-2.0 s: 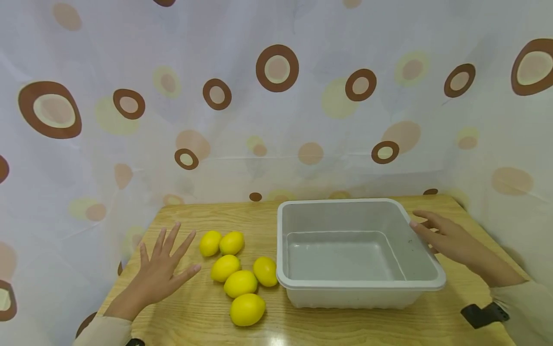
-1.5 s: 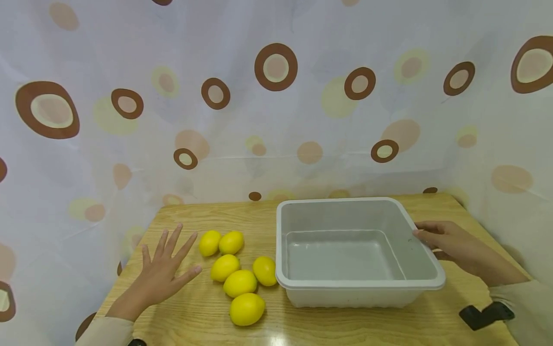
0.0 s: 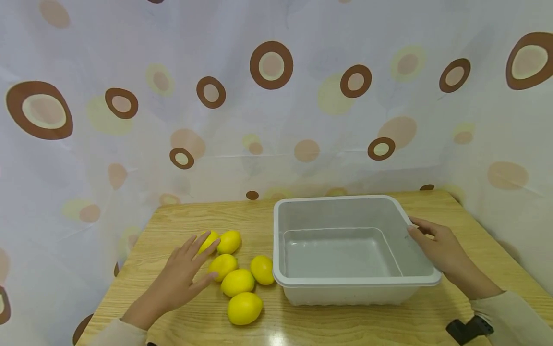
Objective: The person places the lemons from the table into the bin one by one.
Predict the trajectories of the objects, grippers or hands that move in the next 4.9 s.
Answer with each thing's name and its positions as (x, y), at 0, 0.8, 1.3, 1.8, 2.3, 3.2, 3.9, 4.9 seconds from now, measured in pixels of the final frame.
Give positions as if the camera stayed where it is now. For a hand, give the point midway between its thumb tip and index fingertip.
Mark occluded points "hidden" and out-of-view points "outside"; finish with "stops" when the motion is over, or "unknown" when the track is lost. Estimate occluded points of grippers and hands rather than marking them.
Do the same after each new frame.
yellow lemon: (245, 309) (245, 309) (249, 308) (250, 308) (252, 310) (259, 304) (296, 236) (357, 205)
left hand: (228, 254) (264, 302) (268, 312) (272, 324) (275, 327) (275, 303) (304, 236) (366, 208)

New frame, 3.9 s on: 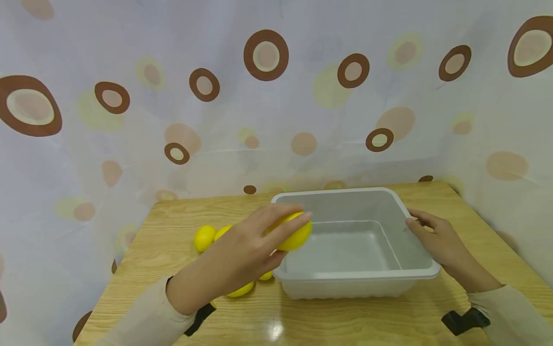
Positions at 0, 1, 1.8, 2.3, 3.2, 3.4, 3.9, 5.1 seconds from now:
yellow lemon: (292, 232) (354, 199) (334, 225) (325, 230) (316, 244) stops
left hand: (300, 231) (364, 201) (343, 225) (334, 229) (336, 231) (336, 231) (339, 226) (332, 202)

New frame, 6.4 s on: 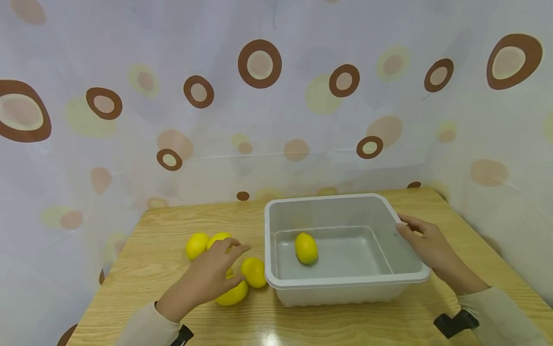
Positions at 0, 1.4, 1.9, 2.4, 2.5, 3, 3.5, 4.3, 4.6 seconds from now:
yellow lemon: (232, 292) (233, 290) (233, 289) (234, 294) (234, 295) (236, 297) (235, 297) (225, 268) (231, 243)
left hand: (255, 258) (248, 288) (246, 287) (244, 294) (245, 294) (247, 294) (247, 294) (237, 267) (243, 245)

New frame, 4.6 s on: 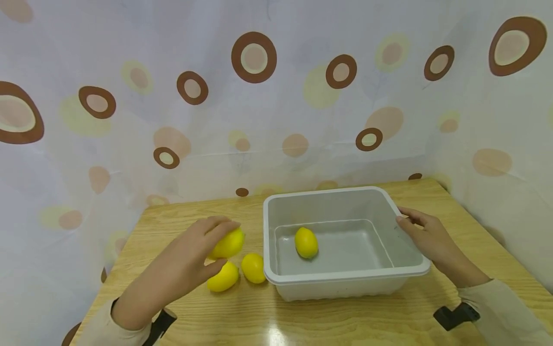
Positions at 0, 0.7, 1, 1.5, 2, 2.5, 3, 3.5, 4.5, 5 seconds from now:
yellow lemon: (226, 242) (260, 216) (280, 212) (313, 203) (339, 208) (348, 222) (344, 227) (332, 228) (326, 232) (322, 241)
left hand: (240, 243) (272, 215) (292, 211) (324, 202) (346, 206) (356, 221) (352, 225) (340, 226) (333, 230) (334, 230)

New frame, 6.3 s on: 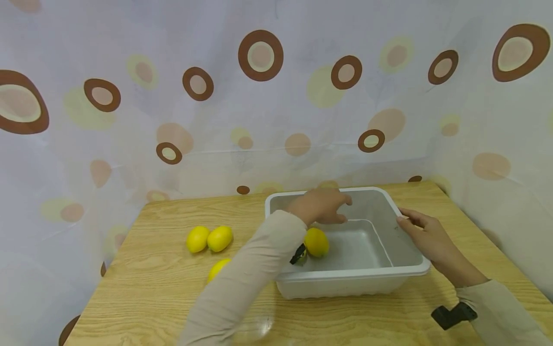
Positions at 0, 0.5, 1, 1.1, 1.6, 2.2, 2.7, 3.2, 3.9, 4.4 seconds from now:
left hand: (352, 212) (338, 190) (305, 189) (297, 193) (262, 219) (247, 257) (243, 265) (243, 267) (244, 268) (238, 262)

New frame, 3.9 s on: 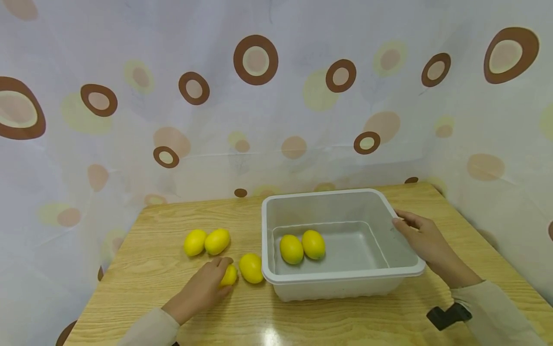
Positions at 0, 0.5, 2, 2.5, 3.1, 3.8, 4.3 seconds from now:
yellow lemon: (224, 276) (219, 271) (286, 207) (325, 202) (346, 205) (349, 225) (343, 230)
left hand: (241, 271) (235, 265) (300, 206) (338, 201) (355, 205) (356, 225) (349, 230)

